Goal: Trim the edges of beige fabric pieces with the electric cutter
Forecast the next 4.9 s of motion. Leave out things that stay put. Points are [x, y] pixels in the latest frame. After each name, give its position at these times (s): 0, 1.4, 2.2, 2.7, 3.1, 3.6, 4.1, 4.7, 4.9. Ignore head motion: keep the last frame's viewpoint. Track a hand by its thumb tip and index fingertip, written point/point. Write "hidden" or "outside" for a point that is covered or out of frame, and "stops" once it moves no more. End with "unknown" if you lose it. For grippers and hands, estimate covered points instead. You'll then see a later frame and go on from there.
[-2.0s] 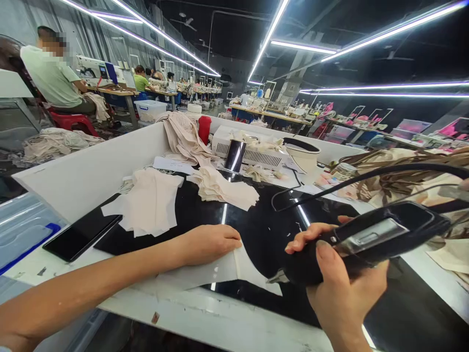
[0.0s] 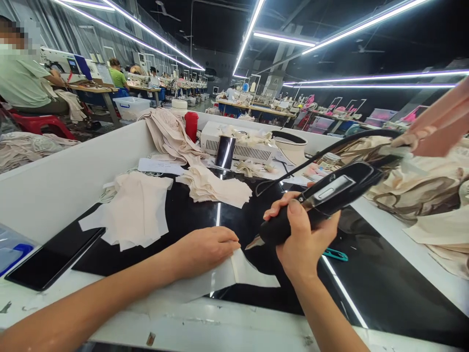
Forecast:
black electric cutter: [320, 203] [322, 216] [369, 243] [369, 244] [341, 229] [327, 222] [351, 223] [341, 196] [341, 196]
beige fabric piece: [218, 273] [216, 273] [213, 266] [212, 269] [210, 269] [210, 267] [217, 270] [211, 271] [227, 269]
left hand: [232, 252]/[240, 250] [230, 262]/[237, 267] [247, 278]/[249, 281] [241, 281]/[247, 281] [242, 283]/[248, 282] [241, 282]/[248, 282] [234, 251]/[239, 256] [241, 242]/[238, 245] [246, 217]/[247, 215]
right hand: [285, 198]/[305, 194] [287, 209]/[308, 203] [322, 235]/[344, 228] [321, 234]/[344, 229] [300, 223]/[323, 217] [288, 218]/[310, 216] [310, 218]/[333, 217] [283, 276]/[275, 271] [241, 260]/[234, 253]

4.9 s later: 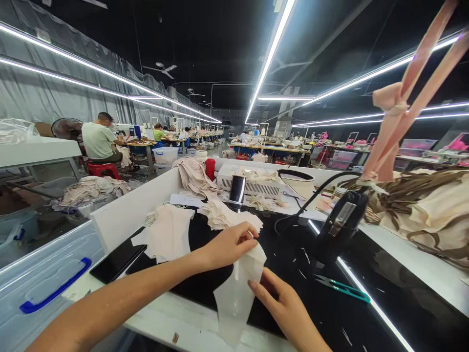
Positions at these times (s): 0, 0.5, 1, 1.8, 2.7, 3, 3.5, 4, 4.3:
beige fabric piece: [239, 286] [234, 215] [237, 214] [233, 220] stops
beige fabric piece: [167, 233] [167, 233] [167, 233] [167, 233] [167, 233] [167, 233] [167, 233] [171, 234] [181, 217]
left hand: [254, 242]/[255, 240] [229, 196]/[230, 193] [227, 194]/[224, 193] [236, 207]/[236, 205] [227, 215]/[224, 206] [215, 203]/[215, 197] [172, 220]/[168, 218] [178, 217]/[174, 215] [192, 210]/[190, 214]
right hand: [250, 278]/[246, 277] [251, 216]/[251, 220] [254, 208]/[257, 209] [243, 218]/[239, 211] [233, 227]/[234, 215] [217, 261]/[215, 245] [215, 278]/[210, 267] [217, 278]/[211, 268] [221, 268]/[216, 257]

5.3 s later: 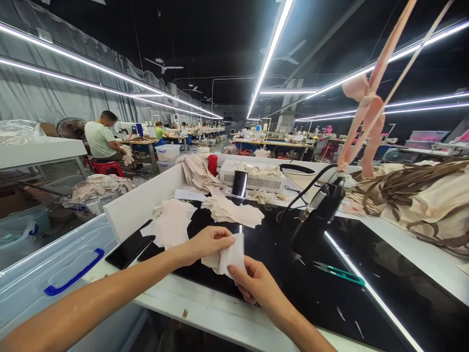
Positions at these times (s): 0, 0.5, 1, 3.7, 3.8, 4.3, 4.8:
black electric cutter: [320, 216] [320, 216] [320, 216] [319, 224] [322, 230] [318, 241] [312, 242]
beige fabric piece: [227, 255] [225, 258] [224, 238] [235, 259] stops
left hand: [240, 240]/[232, 246] [236, 238]/[228, 249] [234, 230]/[234, 235] [253, 295]/[251, 286] [252, 292]/[253, 286] [261, 295]/[254, 302] [261, 295]/[260, 299]
right hand: [228, 264]/[233, 274] [222, 272]/[233, 282] [239, 245]/[241, 258] [290, 223]/[306, 213] [291, 228]/[306, 214] [288, 241]/[305, 223] [283, 241]/[302, 224]

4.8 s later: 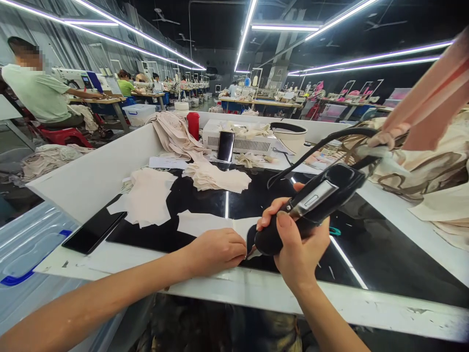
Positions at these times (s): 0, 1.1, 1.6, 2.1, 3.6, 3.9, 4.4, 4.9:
black electric cutter: [310, 207] [311, 206] [311, 206] [311, 205] [308, 203] [310, 204] [302, 206] [335, 189]
beige fabric piece: [221, 227] [219, 226] [219, 226] [218, 227] [215, 228] [216, 228] [215, 229] [208, 241]
right hand: [274, 208]/[297, 187] [273, 207]/[296, 189] [273, 207]/[296, 190] [275, 207]/[297, 188] [273, 204]/[295, 186] [274, 204]/[297, 186] [268, 206]/[288, 191] [301, 186]/[319, 188]

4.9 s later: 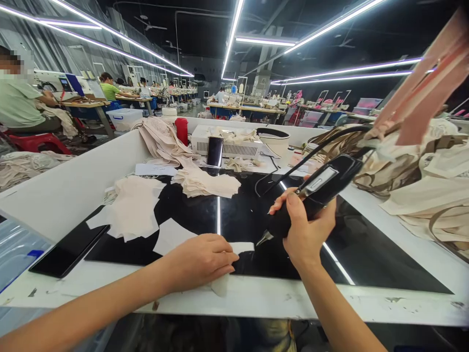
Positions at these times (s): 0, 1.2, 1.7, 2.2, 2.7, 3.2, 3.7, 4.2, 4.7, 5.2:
black electric cutter: [317, 193] [313, 195] [309, 199] [309, 199] [290, 192] [303, 194] [300, 199] [306, 201] [311, 205] [316, 214]
left hand: [234, 268]/[238, 262] [244, 258]/[248, 249] [237, 257]/[242, 251] [231, 256]/[234, 254] [233, 256]/[235, 254] [232, 256]/[235, 254] [231, 256]/[235, 254] [230, 256]/[236, 254] [219, 250]/[235, 247] [213, 257]/[229, 259]
right hand: [286, 191]/[303, 192] [282, 194]/[297, 188] [277, 200]/[295, 192] [280, 198]/[299, 182] [263, 193]/[281, 180] [274, 193]/[293, 183] [270, 201]/[290, 189] [278, 200]/[299, 187] [277, 205]/[299, 195] [277, 213]/[299, 214]

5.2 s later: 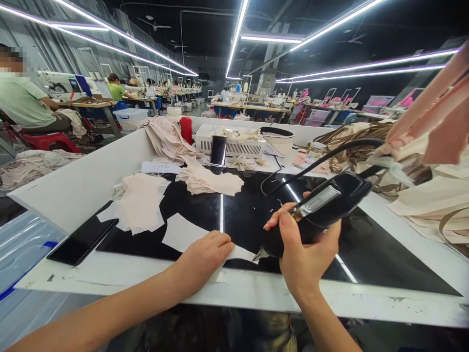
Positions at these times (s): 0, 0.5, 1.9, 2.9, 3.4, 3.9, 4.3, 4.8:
black electric cutter: [318, 210] [317, 213] [280, 193] [279, 189] [284, 189] [313, 203] [315, 197] [301, 194]
beige fabric piece: [205, 243] [205, 243] [205, 243] [207, 243] [206, 244] [206, 243] [212, 260] [213, 255]
left hand: [216, 252]/[232, 254] [237, 278]/[236, 258] [240, 291]/[241, 255] [242, 288]/[242, 257] [238, 275]/[240, 253] [208, 249]/[209, 245] [217, 245]/[219, 252] [231, 257]/[234, 262]
right hand: [279, 208]/[301, 210] [277, 211]/[297, 211] [253, 195]/[266, 194] [252, 191]/[266, 192] [256, 191]/[272, 191] [283, 203]/[298, 197] [284, 197]/[300, 196] [271, 194]/[289, 195]

